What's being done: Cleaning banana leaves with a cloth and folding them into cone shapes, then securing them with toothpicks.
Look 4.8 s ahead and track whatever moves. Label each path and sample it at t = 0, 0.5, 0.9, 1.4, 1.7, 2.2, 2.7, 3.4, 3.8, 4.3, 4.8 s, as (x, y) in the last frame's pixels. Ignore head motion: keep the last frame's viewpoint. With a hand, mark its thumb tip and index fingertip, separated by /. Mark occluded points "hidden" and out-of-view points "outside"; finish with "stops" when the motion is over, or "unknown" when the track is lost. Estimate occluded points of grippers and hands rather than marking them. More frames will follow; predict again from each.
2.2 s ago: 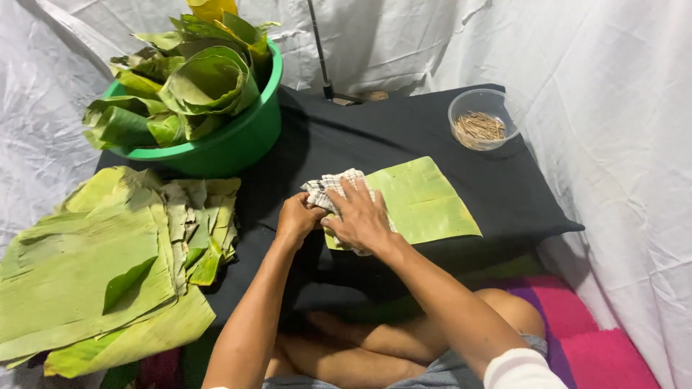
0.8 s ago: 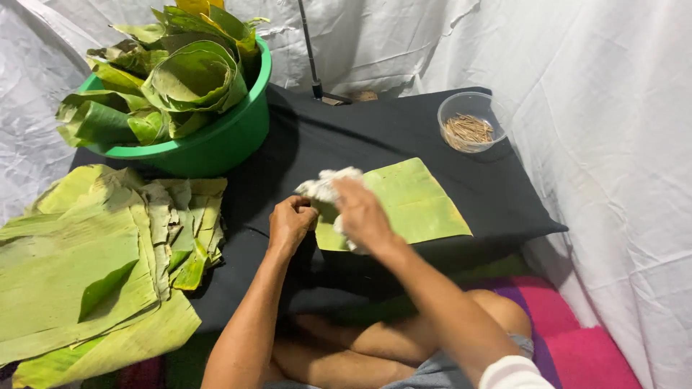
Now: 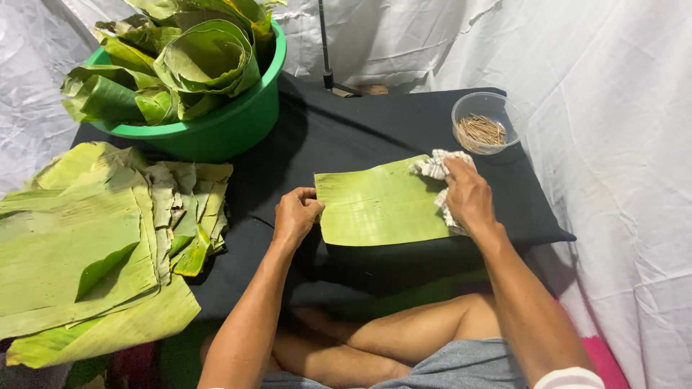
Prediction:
white checkered cloth: (451, 184) (377, 204) (463, 191) (487, 187) (510, 183) (505, 188) (500, 189) (343, 199) (415, 182) (343, 212) (446, 173)
rectangular banana leaf piece: (391, 203) (401, 201) (397, 202) (393, 163) (401, 197) (401, 179) (388, 188) (391, 196) (378, 200) (391, 196) (384, 198)
left hand: (323, 209)/(319, 197) (327, 207)/(322, 195) (329, 208)/(322, 195) (316, 172)/(323, 163) (344, 223)/(351, 225) (333, 178)/(347, 173) (324, 198)/(328, 193) (336, 232)/(332, 224) (335, 232)/(334, 213) (337, 238)/(335, 225) (338, 235)/(336, 216)
right hand: (451, 180)/(443, 162) (353, 209)/(348, 190) (441, 191)/(438, 173) (488, 182)/(492, 158) (518, 175)/(523, 162) (510, 181)/(517, 169) (507, 184)/(512, 172) (340, 197)/(334, 184) (398, 188)/(402, 168) (331, 211)/(333, 195) (442, 169)/(444, 154)

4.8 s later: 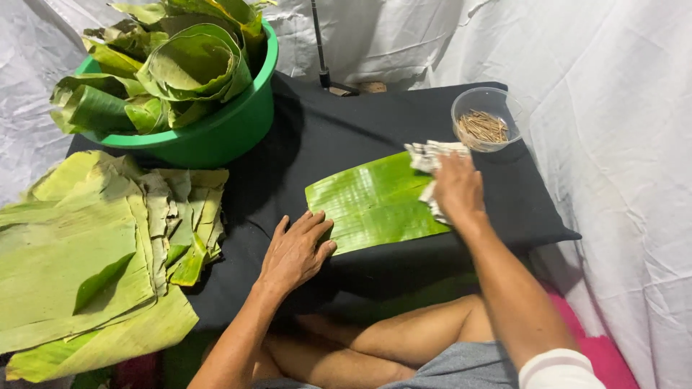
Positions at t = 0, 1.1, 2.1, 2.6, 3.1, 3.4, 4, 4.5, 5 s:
white checkered cloth: (443, 175) (443, 176) (445, 188) (338, 209) (440, 178) (407, 179) (449, 185) (500, 175) (433, 178)
rectangular banana leaf piece: (381, 203) (378, 210) (381, 207) (389, 194) (379, 202) (377, 207) (381, 204) (425, 163) (366, 193)
left hand: (334, 243)/(332, 223) (332, 242)/(326, 229) (329, 224)/(324, 217) (322, 218)/(310, 204) (327, 217)/(314, 193) (332, 219)/(321, 195) (327, 217)/(317, 182) (328, 171)/(341, 163) (333, 212)/(324, 198)
right hand: (439, 172)/(441, 156) (451, 167)/(451, 155) (447, 177)/(448, 167) (326, 212)/(329, 191) (434, 178)/(440, 161) (415, 179)/(414, 163) (447, 176)/(447, 168) (509, 166)/(501, 174) (444, 170)/(435, 163)

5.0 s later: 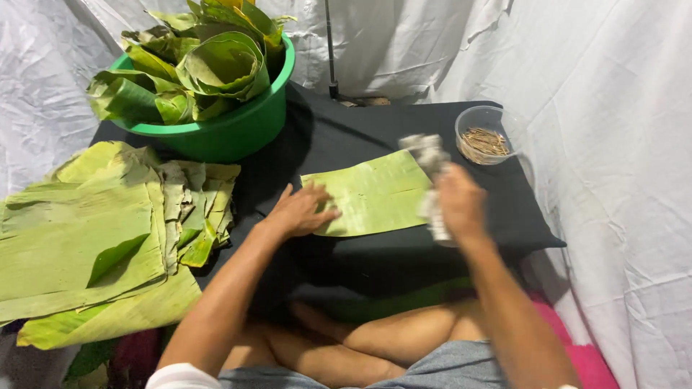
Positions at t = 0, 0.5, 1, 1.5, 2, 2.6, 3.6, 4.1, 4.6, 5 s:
white checkered cloth: (434, 184) (384, 191) (490, 200) (497, 200) stops
rectangular banana leaf piece: (371, 197) (384, 203) (383, 205) (376, 200) (376, 200) (374, 198) (373, 198) (382, 203) (379, 205) (374, 209)
left hand: (340, 213)/(331, 201) (346, 208)/(330, 189) (343, 212)/(334, 192) (370, 233)/(358, 200) (368, 233)/(361, 204) unknown
right hand: (444, 177)/(437, 171) (368, 191)/(372, 173) (482, 201)/(489, 180) (425, 195)/(435, 182) (434, 182)/(434, 182) (415, 186)/(424, 180) (413, 177)/(429, 167) (436, 185)/(431, 184) (428, 200)/(429, 180) (421, 213)/(404, 198)

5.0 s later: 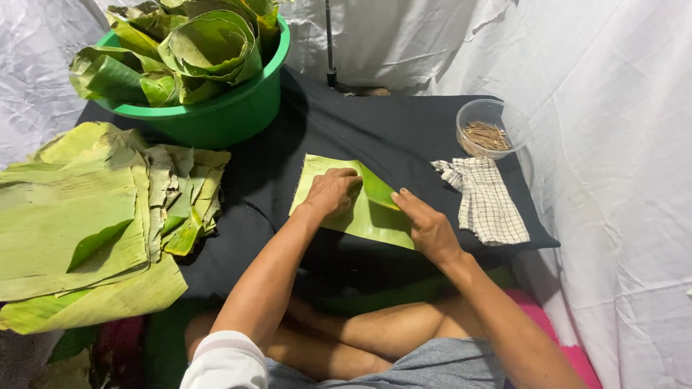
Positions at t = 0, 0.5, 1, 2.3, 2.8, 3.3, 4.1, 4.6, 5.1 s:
rectangular banana leaf piece: (362, 203) (363, 206) (372, 212) (365, 208) (365, 216) (367, 162) (361, 155) (367, 162) (382, 176)
left hand: (352, 197)/(363, 183) (353, 177)/(367, 157) (360, 185)/(372, 178) (340, 210)/(351, 196) (342, 216)/(353, 200) (363, 176)/(356, 147) (382, 187)/(356, 161) (395, 190)/(363, 170) (354, 181)/(336, 149)
right hand: (410, 209)/(392, 193) (402, 221)/(390, 205) (425, 216)/(429, 181) (403, 226)/(397, 227) (402, 243)/(397, 229) (443, 218)/(442, 202) (379, 234)/(381, 204) (378, 236)/(394, 201) (400, 240)/(394, 226)

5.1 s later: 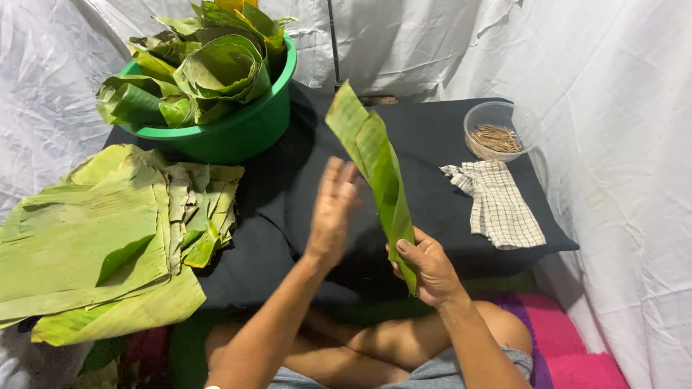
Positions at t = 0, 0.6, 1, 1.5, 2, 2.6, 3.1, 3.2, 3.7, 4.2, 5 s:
rectangular banana leaf piece: (381, 182) (375, 226) (371, 227) (361, 223) (347, 206) (336, 200) (338, 201) (338, 201) (340, 196) (345, 196) (353, 215)
left hand: (350, 187)/(333, 158) (365, 191)/(362, 133) (355, 195)/(351, 151) (347, 193)/(332, 166) (370, 194)/(368, 192) (350, 181)/(335, 183) (340, 187)/(343, 184) (345, 197)/(343, 183) (352, 196)/(347, 197) (342, 194)/(332, 176) (320, 204)/(281, 172)
right hand: (401, 243)/(395, 230) (399, 267)/(386, 260) (383, 261)/(391, 224) (373, 257)/(384, 213) (364, 255)/(364, 230) (382, 242)/(374, 225) (370, 246)/(373, 220) (372, 245)/(375, 223) (373, 243)/(365, 220) (371, 247)/(373, 219) (370, 257)/(374, 236)

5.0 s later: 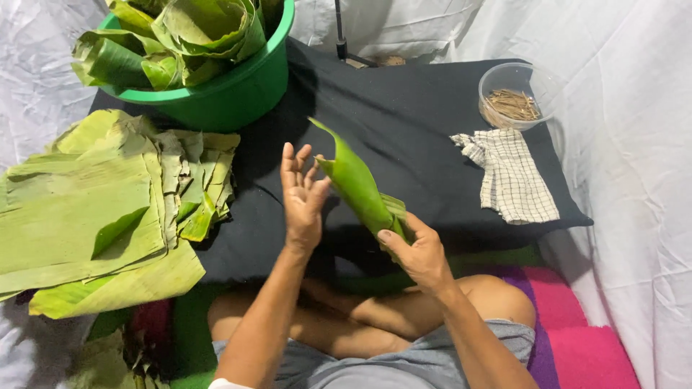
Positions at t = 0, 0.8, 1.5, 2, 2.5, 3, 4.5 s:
rectangular banana leaf piece: (362, 192) (351, 208) (354, 209) (351, 210) (353, 215) (355, 212) (380, 202)
left hand: (328, 180)/(286, 145) (345, 236)/(344, 217) (375, 224)/(366, 219) (342, 201)/(332, 196) (350, 202)/(342, 208) (351, 210)/(351, 215) (356, 220)/(318, 188)
right hand: (379, 236)/(383, 215) (376, 253)/(376, 226) (387, 243)/(375, 204) (404, 235)/(408, 204) (378, 236)/(372, 218) (386, 232)/(382, 214) (399, 215)/(397, 195)

